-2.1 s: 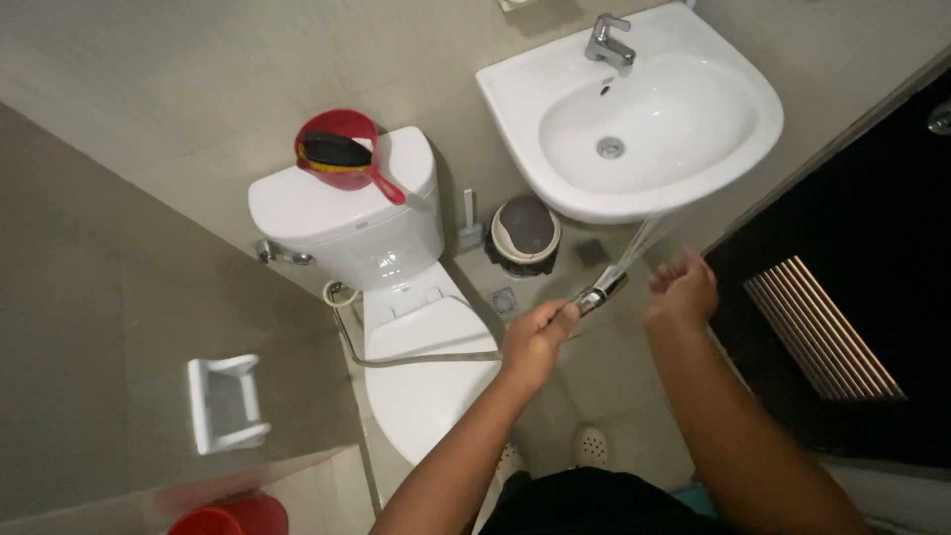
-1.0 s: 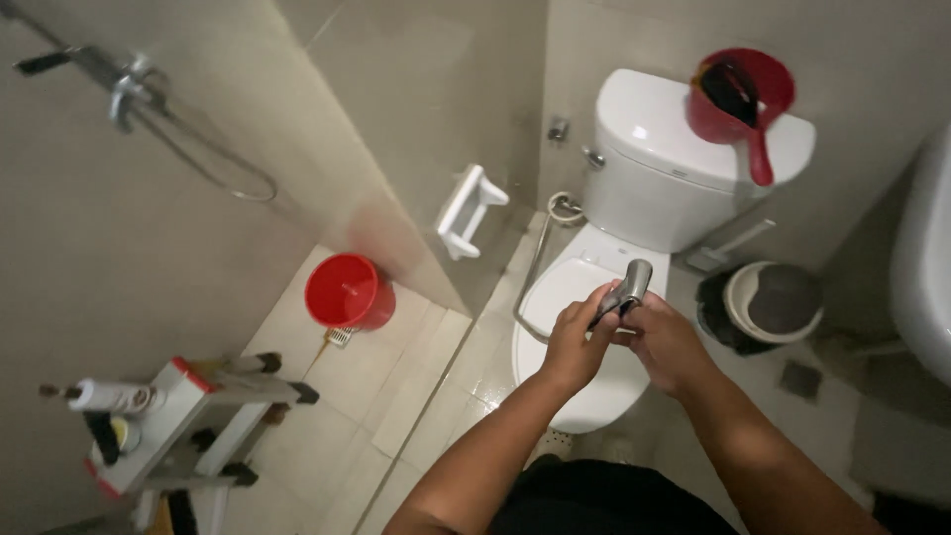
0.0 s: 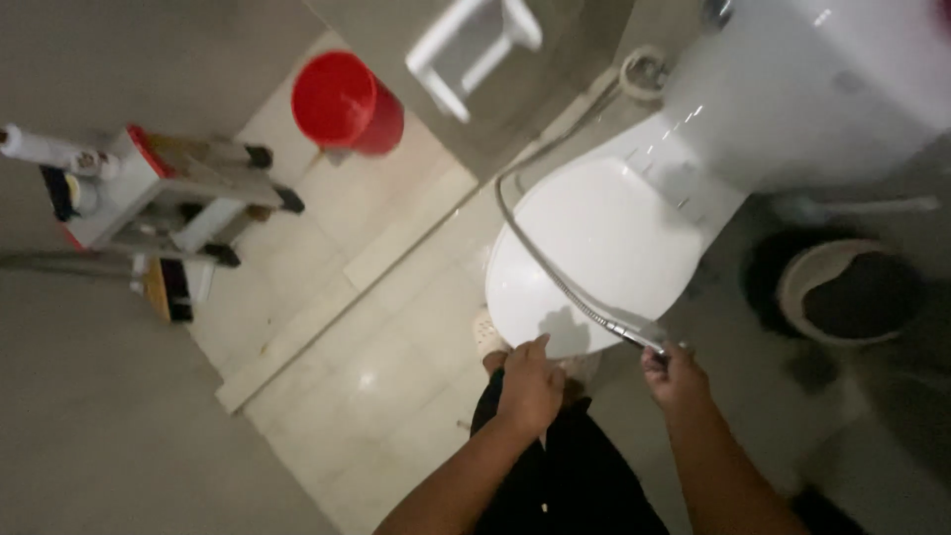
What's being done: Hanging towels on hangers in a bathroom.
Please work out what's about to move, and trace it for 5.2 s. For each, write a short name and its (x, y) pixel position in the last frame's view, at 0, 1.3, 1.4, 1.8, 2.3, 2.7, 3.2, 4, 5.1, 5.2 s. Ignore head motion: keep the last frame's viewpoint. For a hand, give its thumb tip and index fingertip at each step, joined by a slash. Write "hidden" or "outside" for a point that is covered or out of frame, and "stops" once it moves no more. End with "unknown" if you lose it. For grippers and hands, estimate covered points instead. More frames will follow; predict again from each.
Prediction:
chrome bidet sprayer with hose: (651, 348) (569, 333) (557, 337) hidden hidden hidden hidden hidden hidden hidden
left hand: (557, 370)/(542, 335) (506, 369)/(497, 323) (491, 394)/(468, 328) (417, 487)/(343, 405) outside outside outside outside outside outside
right hand: (666, 340)/(664, 347) (561, 343)/(564, 321) (547, 364)/(543, 338) (473, 417)/(463, 380) outside outside outside outside outside outside

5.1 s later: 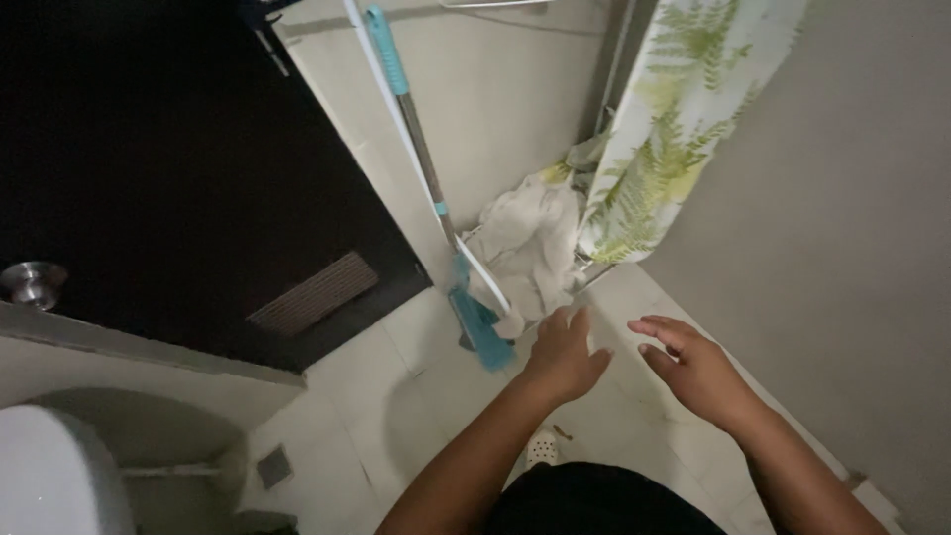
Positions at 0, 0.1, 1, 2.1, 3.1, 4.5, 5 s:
white ribbed towel: (526, 242) (526, 242) (526, 242) (526, 242) (535, 197) outside outside
left hand: (609, 357)/(580, 309) (590, 348)/(562, 304) (552, 286)/(527, 260) (539, 246)/(521, 227) (543, 219)/(511, 191) outside outside
right hand: (644, 352)/(630, 325) (622, 338)/(611, 314) (584, 260)/(579, 259) (567, 253)/(569, 252) (579, 155)/(577, 149) outside outside

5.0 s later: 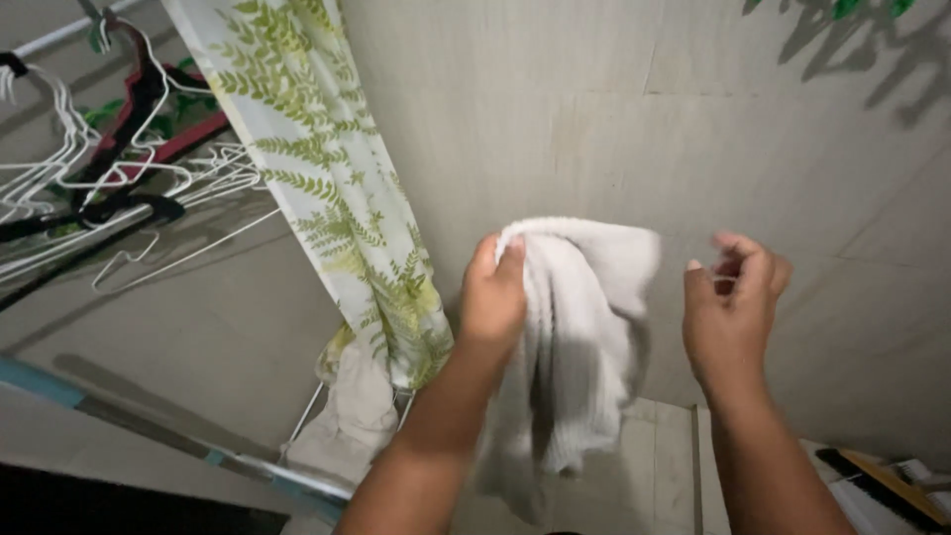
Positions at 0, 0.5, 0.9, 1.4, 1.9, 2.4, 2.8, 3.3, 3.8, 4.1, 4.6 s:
white ribbed towel: (572, 342) (558, 352) (551, 313) (540, 359) (555, 322) (558, 356) (557, 320) (541, 380) (482, 337) (542, 384) (473, 335)
left hand: (516, 240)/(523, 235) (531, 287)/(523, 244) (573, 406)/(557, 366) (495, 287)/(516, 280) (477, 225)/(509, 225) (466, 281)/(404, 240) (462, 311)/(465, 293) (557, 344)/(485, 243) (356, 215)/(364, 220) (493, 274)/(462, 213) (353, 247)/(316, 251)
right hand: (698, 264)/(720, 240) (590, 284)/(574, 280) (574, 271)/(573, 277) (550, 329)/(548, 322) (572, 281)/(561, 267) (542, 254)/(523, 273) (596, 200)/(580, 222) (538, 245)/(521, 265) (525, 319)/(524, 332) (532, 272)/(528, 284) (548, 330)/(563, 337)

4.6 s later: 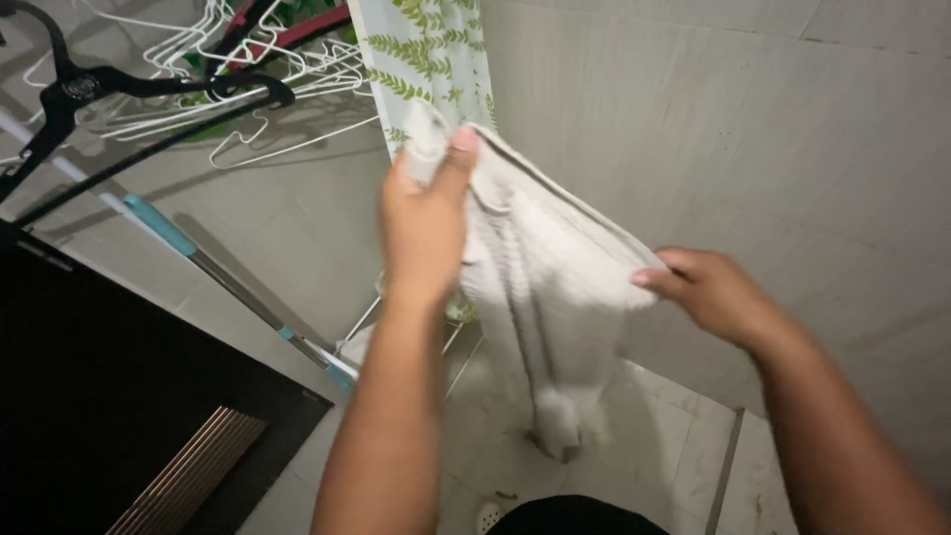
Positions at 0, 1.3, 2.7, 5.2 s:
white ribbed towel: (542, 275) (607, 318) (647, 279) (643, 253)
left hand: (469, 139)/(429, 139) (600, 167)/(601, 158) (625, 194)/(659, 123) (485, 147)/(458, 126)
right hand: (634, 278)/(645, 290) (647, 219)/(633, 192) (737, 146)/(712, 139) unknown

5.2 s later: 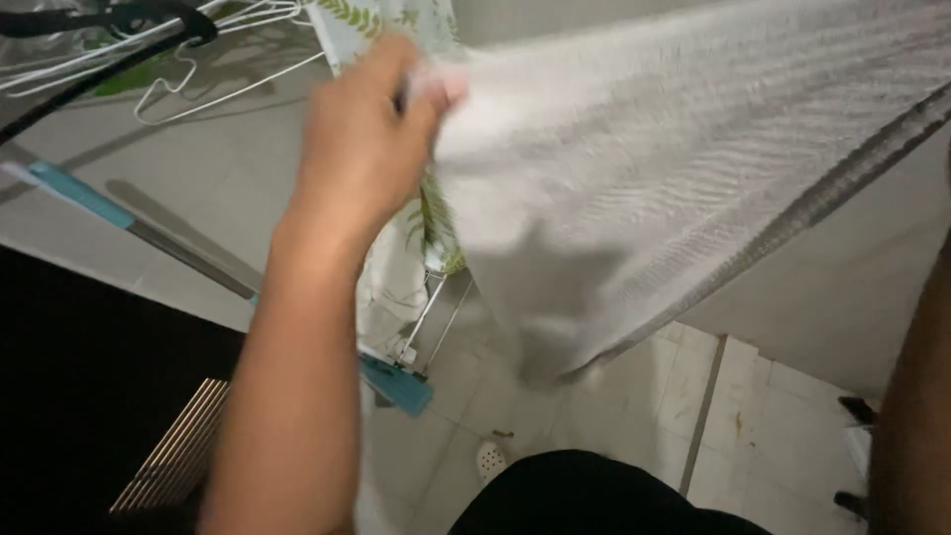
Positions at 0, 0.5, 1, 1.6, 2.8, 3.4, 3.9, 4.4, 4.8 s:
white ribbed towel: (639, 186) (636, 188) (633, 191) (604, 266) (610, 280) (545, 238) (616, 287) (604, 261) (596, 253)

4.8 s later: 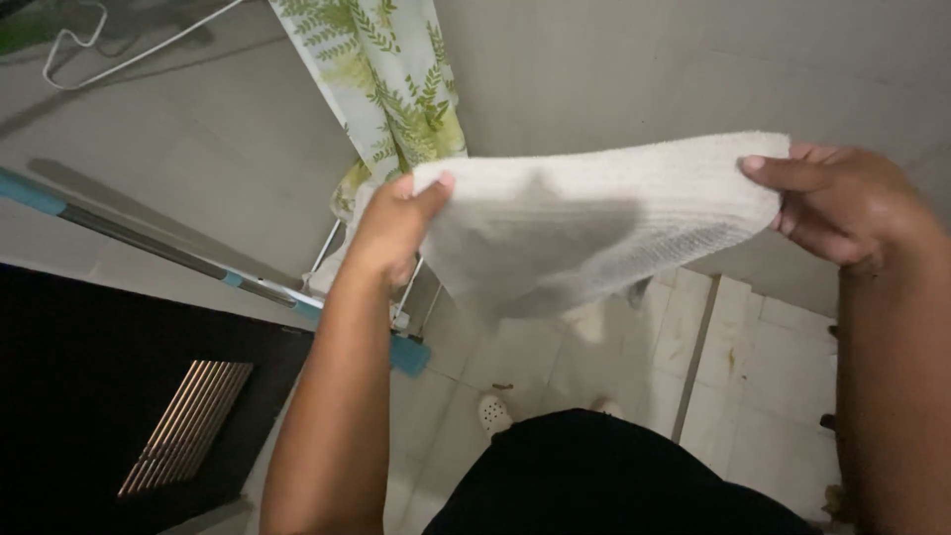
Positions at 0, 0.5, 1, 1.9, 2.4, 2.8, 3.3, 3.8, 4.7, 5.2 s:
white ribbed towel: (587, 223) (566, 245) (604, 247) (575, 233) (587, 240) (596, 227) (567, 247) (507, 253) (485, 273) (417, 276)
left hand: (448, 177)/(457, 177) (424, 155)/(435, 166) (474, 204)/(481, 201) (434, 153)/(441, 146) (425, 156)/(403, 135) (448, 200)/(420, 139) (409, 199)/(387, 153) (364, 217)/(294, 138) (336, 277)/(329, 249) (253, 272)/(242, 257)
right hand: (756, 160)/(747, 170) (718, 200)/(708, 202) (734, 214)/(737, 195) (747, 194)/(760, 157) (768, 191)/(770, 176) (809, 186)/(820, 170) (727, 226)/(735, 176) (661, 242)/(670, 180) (642, 208)/(647, 152) (587, 193)/(586, 167)

